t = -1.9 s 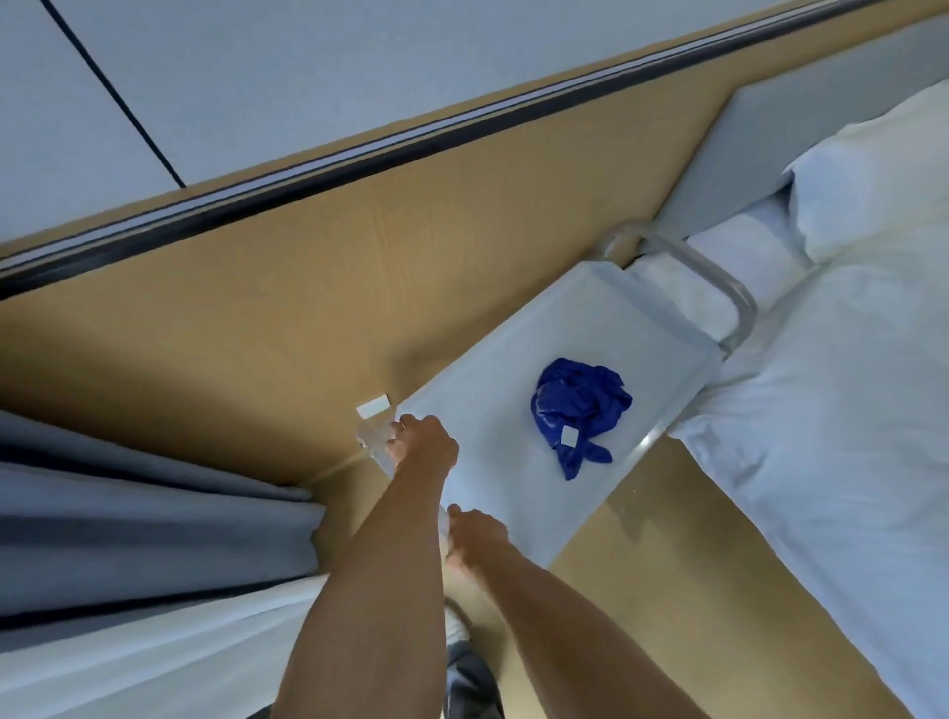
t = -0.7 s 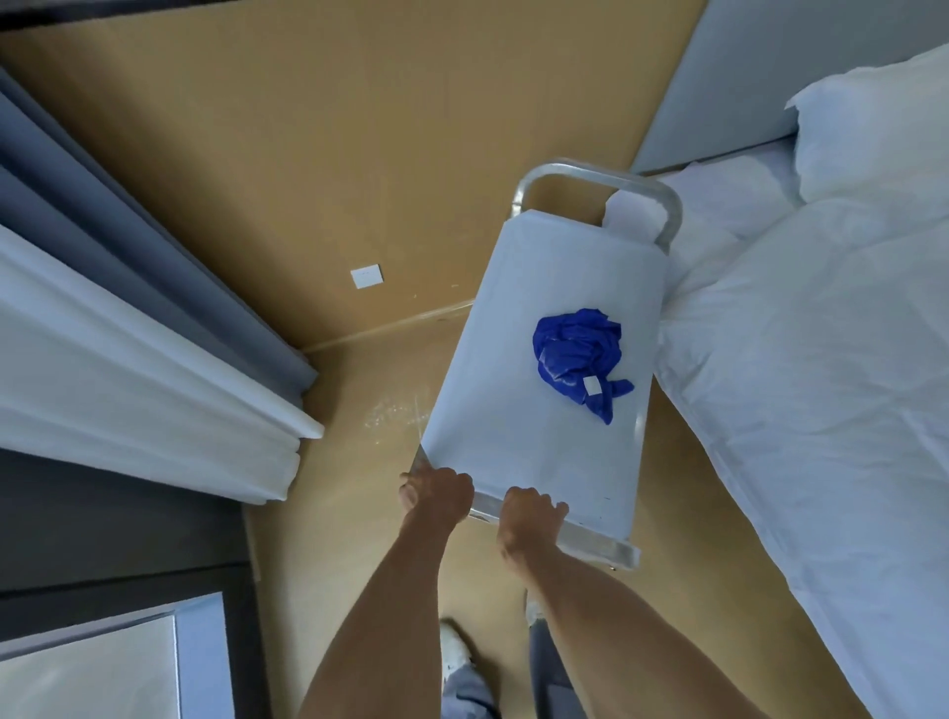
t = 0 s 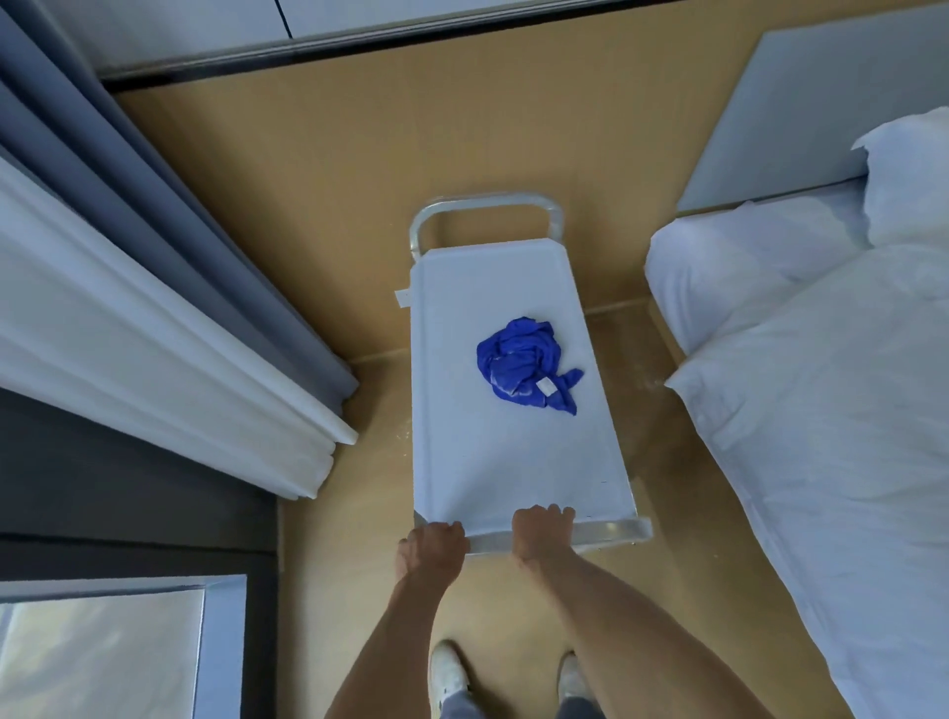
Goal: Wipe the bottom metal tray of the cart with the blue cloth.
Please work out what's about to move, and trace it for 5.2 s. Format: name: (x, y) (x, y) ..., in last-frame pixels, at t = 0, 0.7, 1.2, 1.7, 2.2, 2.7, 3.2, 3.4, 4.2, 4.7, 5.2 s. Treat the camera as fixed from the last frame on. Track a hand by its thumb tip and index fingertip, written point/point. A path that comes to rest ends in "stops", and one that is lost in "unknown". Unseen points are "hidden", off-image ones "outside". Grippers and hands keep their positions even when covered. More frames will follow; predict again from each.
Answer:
three-tier metal cart: (512, 385) (484, 380) (489, 386) (494, 357) (492, 346) (495, 326) stops
blue cloth: (525, 363) (525, 363) (525, 363) (525, 363) (525, 363) (504, 376) (499, 453) (492, 453) (473, 411) (425, 385) (443, 384)
left hand: (447, 528)/(448, 542) (466, 479)/(463, 455) (482, 395)/(464, 361) (517, 333)/(498, 304) (505, 314)/(494, 288) (476, 307)/(483, 298) (467, 404)/(478, 399) (463, 421)/(470, 413) (449, 434)/(449, 429) (402, 411)/(403, 418) (427, 424)/(408, 429)
right hand: (532, 544)/(524, 530) (546, 474)/(552, 442) (512, 382)/(562, 358) (542, 313)/(582, 282) (529, 258)/(524, 226) (511, 299)/(515, 303) (483, 369)/(479, 386) (485, 399)/(482, 409) (470, 423)/(480, 417) (413, 421)/(413, 409) (440, 425)/(442, 413)

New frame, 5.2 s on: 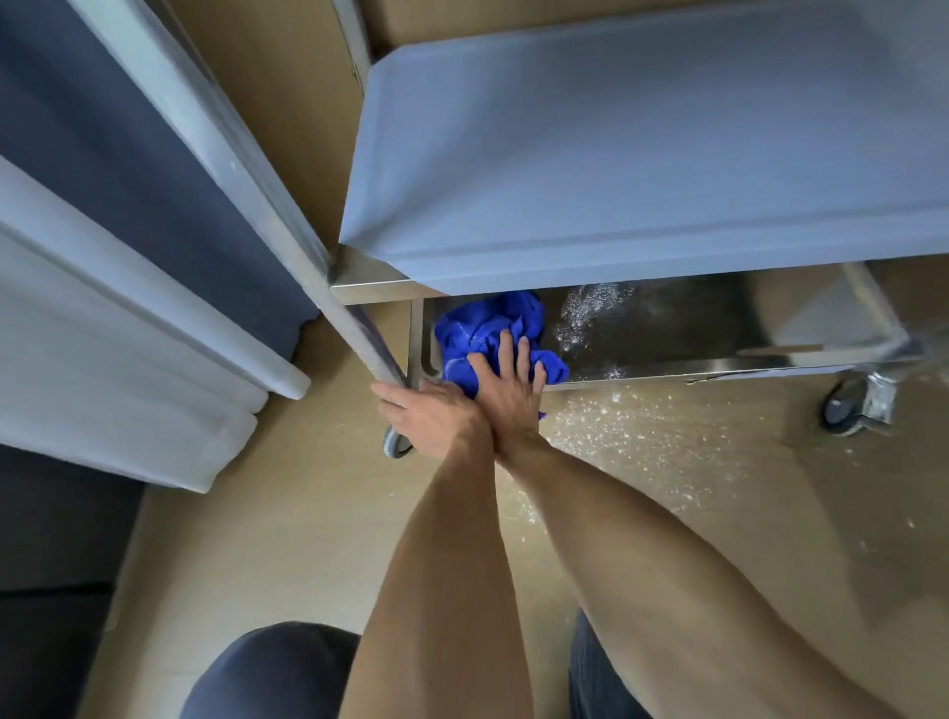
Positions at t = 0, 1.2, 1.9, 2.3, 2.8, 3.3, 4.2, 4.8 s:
blue cloth: (492, 332) (421, 336) (816, 337) (596, 327) (813, 310) (529, 317) (587, 351) (632, 285)
left hand: (425, 379)/(377, 384) (387, 354)/(390, 369) (526, 366)/(500, 360) (523, 366)/(491, 357) (529, 364)/(516, 352) (520, 371)/(512, 361) (519, 391)/(515, 385) (509, 375)/(503, 360)
right hand: (461, 388)/(472, 363) (407, 391)/(403, 349) (825, 348)/(859, 336) (622, 361)/(630, 336) (778, 300)/(818, 288) (555, 324)/(554, 298) (590, 342)/(603, 325) (606, 291)/(614, 271)

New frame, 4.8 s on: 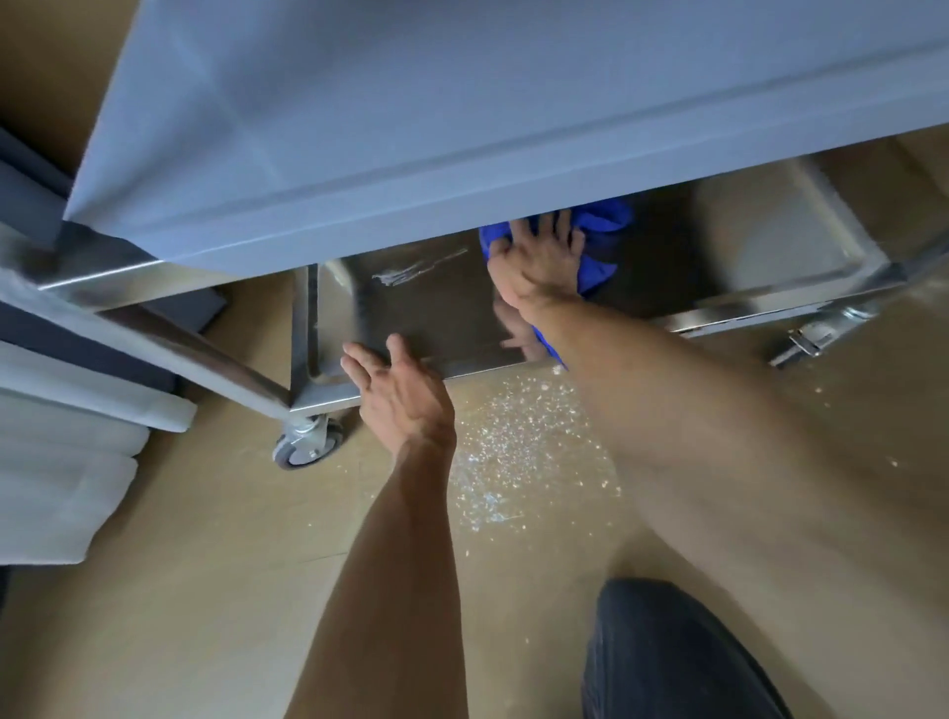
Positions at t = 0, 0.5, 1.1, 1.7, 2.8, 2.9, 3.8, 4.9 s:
blue cloth: (571, 242) (521, 254) (292, 288) (552, 245) (416, 297) (409, 296) (377, 305) (398, 293)
left hand: (402, 368)/(396, 349) (398, 380)/(372, 352) (326, 394)/(256, 405) (304, 401)/(262, 399) (358, 371)/(354, 353) (360, 392)/(359, 368) (320, 431)/(297, 389) (316, 428)/(297, 392)
right hand: (510, 245)/(521, 221) (474, 272)/(490, 233) (289, 342)/(272, 319) (490, 259)/(507, 227) (381, 383)/(390, 332) (395, 379)/(401, 334) (374, 398)/(343, 346) (390, 356)/(376, 315)

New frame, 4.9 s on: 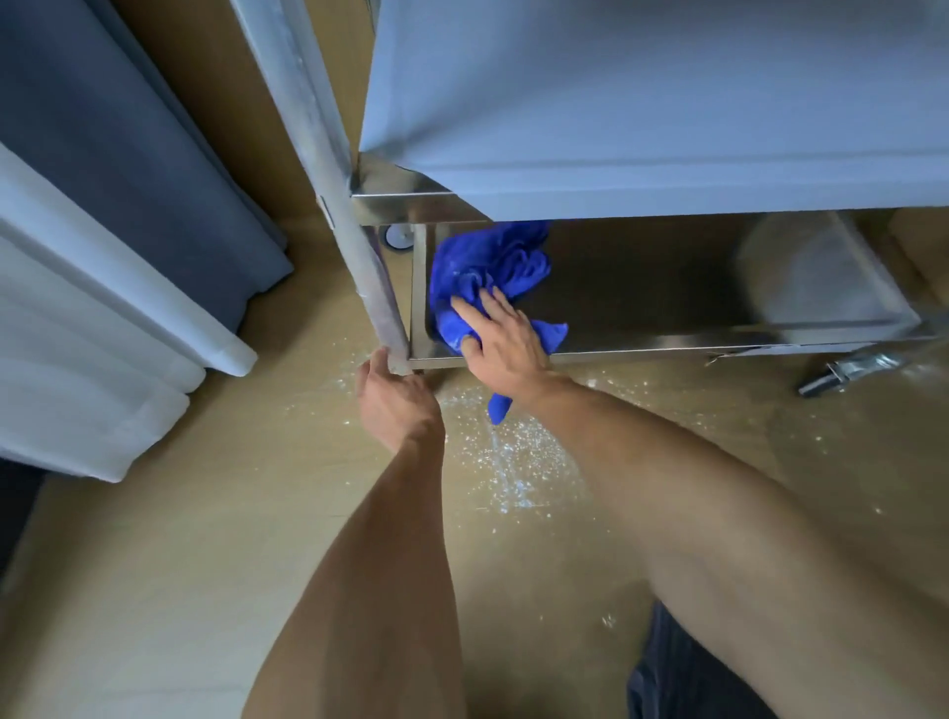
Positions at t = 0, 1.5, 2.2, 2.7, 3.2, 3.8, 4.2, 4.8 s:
blue cloth: (489, 282) (467, 297) (891, 294) (803, 277) (796, 286) (774, 281) (771, 305) (874, 274)
left hand: (401, 383)/(386, 350) (391, 343)/(386, 355) (658, 308)/(635, 311) (654, 312)/(641, 310) (658, 321)/(642, 324) (645, 319)/(634, 317) (655, 326)/(641, 326) (658, 322)/(646, 317)
right hand: (473, 334)/(463, 298) (473, 379)/(478, 329) (880, 345)/(916, 320) (713, 269)/(727, 237) (795, 288)/(818, 263) (690, 241)/(692, 235) (718, 277)/(730, 273) (808, 236)/(807, 241)

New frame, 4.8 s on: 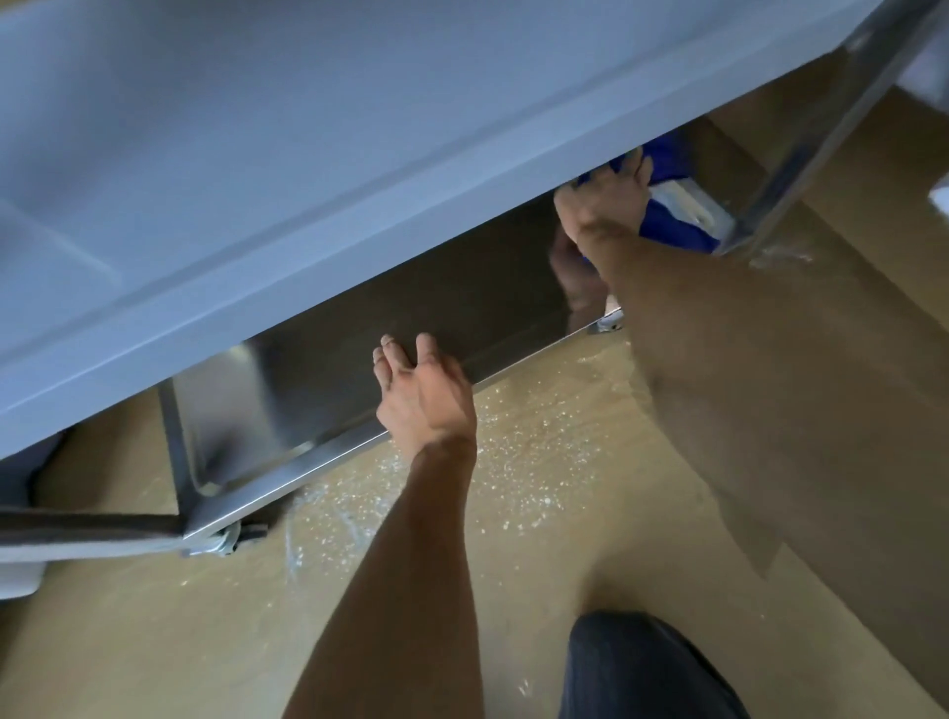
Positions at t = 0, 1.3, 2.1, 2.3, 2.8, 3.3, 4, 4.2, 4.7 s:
blue cloth: (660, 193) (257, 373) (177, 415) (173, 421) (576, 242) (649, 254) outside hidden hidden
left hand: (436, 357)/(428, 350) (239, 484)/(229, 451) (110, 532)/(131, 530) (98, 537)/(118, 541) (348, 468)/(313, 480) (375, 479)/(363, 472) (76, 669)/(122, 694) unknown
right hand: (572, 180)/(588, 175) (192, 408)/(171, 383) (151, 512)/(145, 468) (181, 512)/(192, 459) (591, 296)/(614, 268) (567, 354)/(577, 312) outside/(134, 617) unknown

